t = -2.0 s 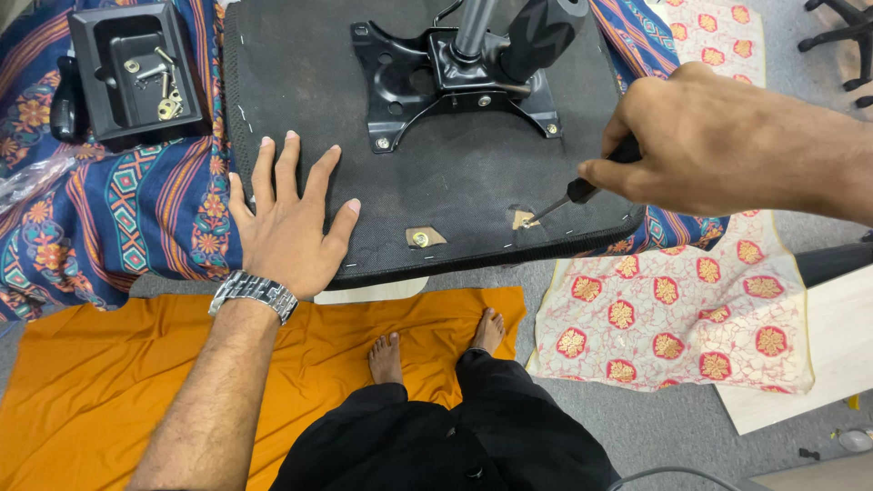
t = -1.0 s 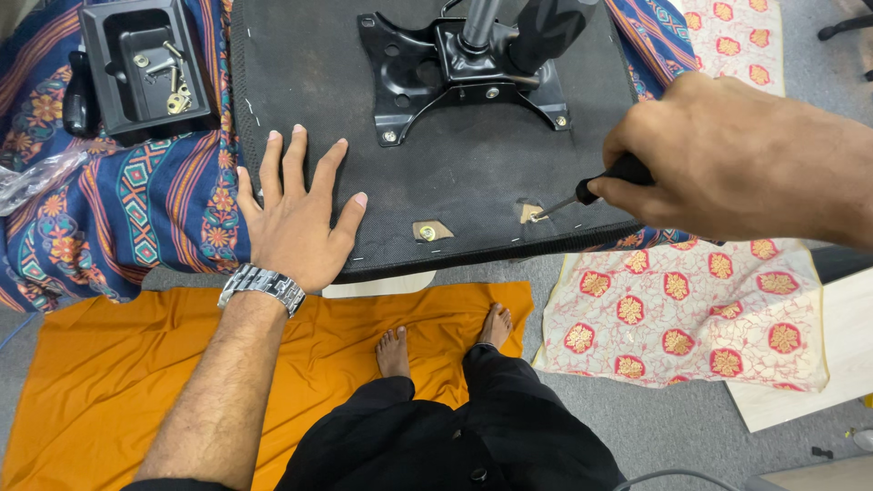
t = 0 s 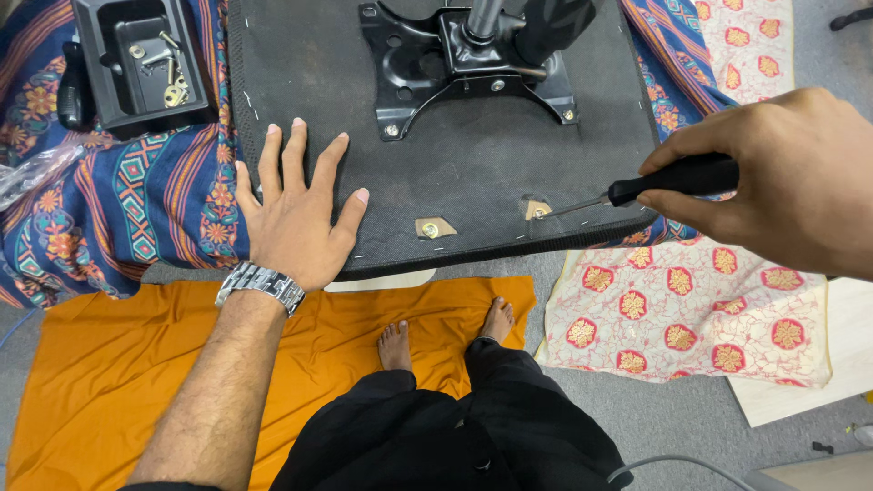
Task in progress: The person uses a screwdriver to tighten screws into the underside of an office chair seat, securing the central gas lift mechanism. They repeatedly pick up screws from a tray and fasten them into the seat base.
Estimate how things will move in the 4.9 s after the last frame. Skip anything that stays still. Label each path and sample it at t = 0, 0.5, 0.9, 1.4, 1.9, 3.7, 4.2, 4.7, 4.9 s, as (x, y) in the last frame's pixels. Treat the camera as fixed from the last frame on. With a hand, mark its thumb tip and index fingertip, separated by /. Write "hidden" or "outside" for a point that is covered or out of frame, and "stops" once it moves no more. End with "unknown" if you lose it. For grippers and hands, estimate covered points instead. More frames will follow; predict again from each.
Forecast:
large black-handled screwdriver: (636, 188) (631, 190) (626, 183) (626, 169) (613, 167) hidden (617, 186) (624, 187) (631, 190)
right hand: (654, 202)/(656, 174) (646, 207)/(648, 176) (642, 202)/(644, 147) (632, 167)/(648, 123) (617, 159)/(644, 131) unknown

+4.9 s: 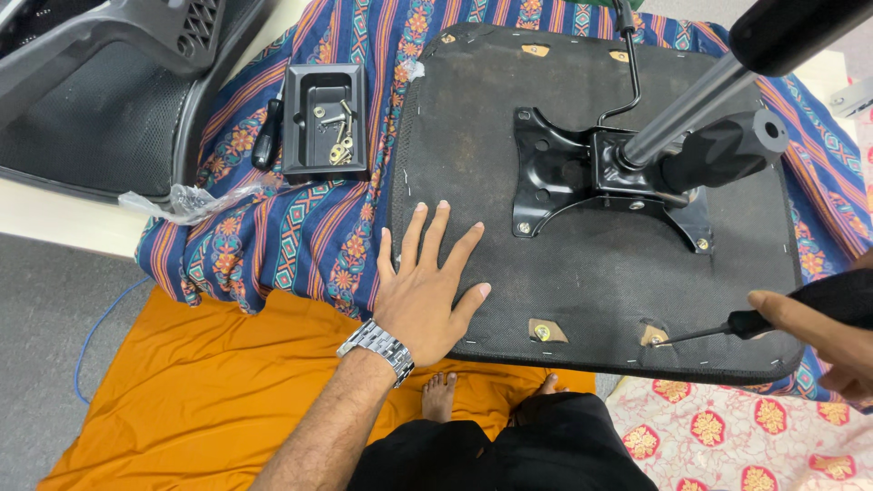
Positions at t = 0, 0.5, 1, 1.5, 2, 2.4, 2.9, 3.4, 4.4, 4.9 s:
large black-handled screwdriver: (753, 322) (778, 331) (774, 326) (766, 334) (757, 345) (767, 346) (766, 347) (681, 334) (654, 362) (638, 352)
left hand: (483, 290)/(478, 226) (485, 291)/(478, 228) (485, 289)/(477, 229) (484, 288)/(475, 228) (480, 290)/(472, 230) (484, 295)/(477, 231) (481, 323)/(469, 238) (483, 314)/(472, 243) (486, 320)/(480, 249) (545, 372)/(554, 317)
right hand: (766, 315)/(786, 325) (794, 337)/(816, 321) (804, 334)/(801, 311) (791, 350)/(775, 323) (755, 351)/(760, 329) (777, 362)/(790, 333) (763, 364)/(785, 335) (695, 356)/(701, 319) (659, 375)/(718, 375) (639, 361)/(673, 318)

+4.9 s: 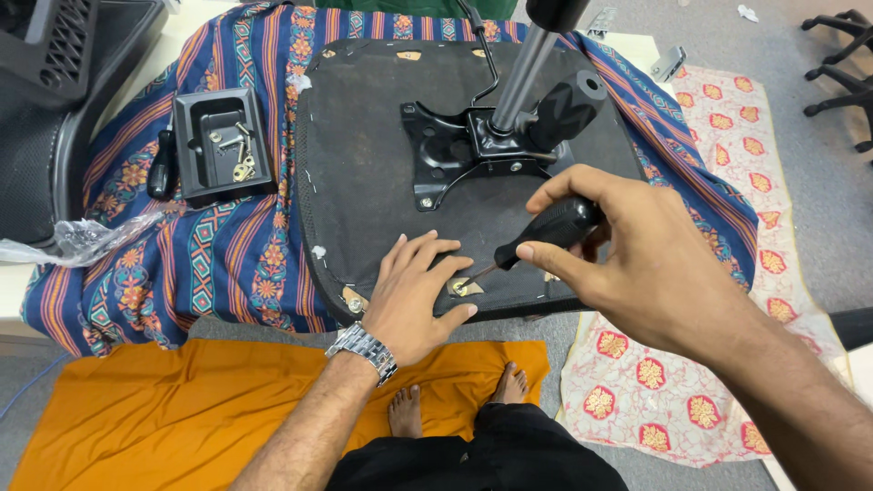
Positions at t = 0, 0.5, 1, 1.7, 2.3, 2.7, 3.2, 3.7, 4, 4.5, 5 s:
large black-handled screwdriver: (521, 248) (520, 243) (603, 222) (590, 208) (542, 97) (550, 88) (544, 86) (605, 202) (597, 312) (543, 319) (551, 308)
left hand: (470, 311)/(468, 262) (377, 261)/(366, 242) (351, 259)/(302, 238) (346, 260)/(311, 250) (350, 205)/(287, 222) (361, 210)/(303, 241) (357, 212)/(327, 246) (361, 205)/(306, 195) (358, 173)/(303, 166) (359, 159)/(313, 171) (355, 154)/(315, 174)
right hand: (522, 254)/(541, 215) (516, 224)/(573, 206) (642, 228)/(626, 241) (550, 185)/(562, 225) (501, 73)/(519, 81) (517, 59)/(523, 78) (506, 59)/(512, 83) (579, 174)/(587, 202) (561, 278)/(573, 298) (520, 272)/(527, 299) (526, 258)/(526, 279)

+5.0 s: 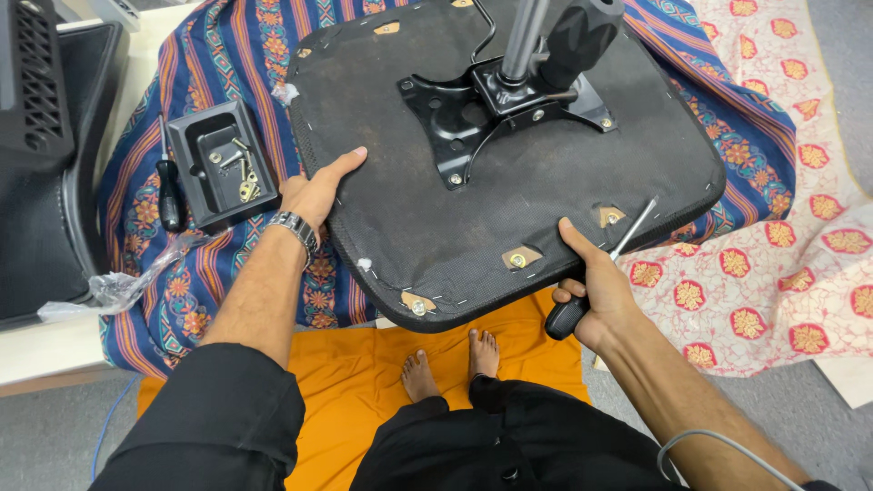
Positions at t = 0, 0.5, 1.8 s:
large black-handled screwdriver: (600, 269) (620, 274) (584, 270)
black office chair seat with gas lift: (499, 128) (515, 130) (486, 115)
left hand: (359, 152)/(322, 180) (364, 143)/(365, 157) (343, 122)/(369, 118)
right hand: (564, 222)/(567, 244) (585, 223)/(585, 248) (550, 227)/(547, 251)

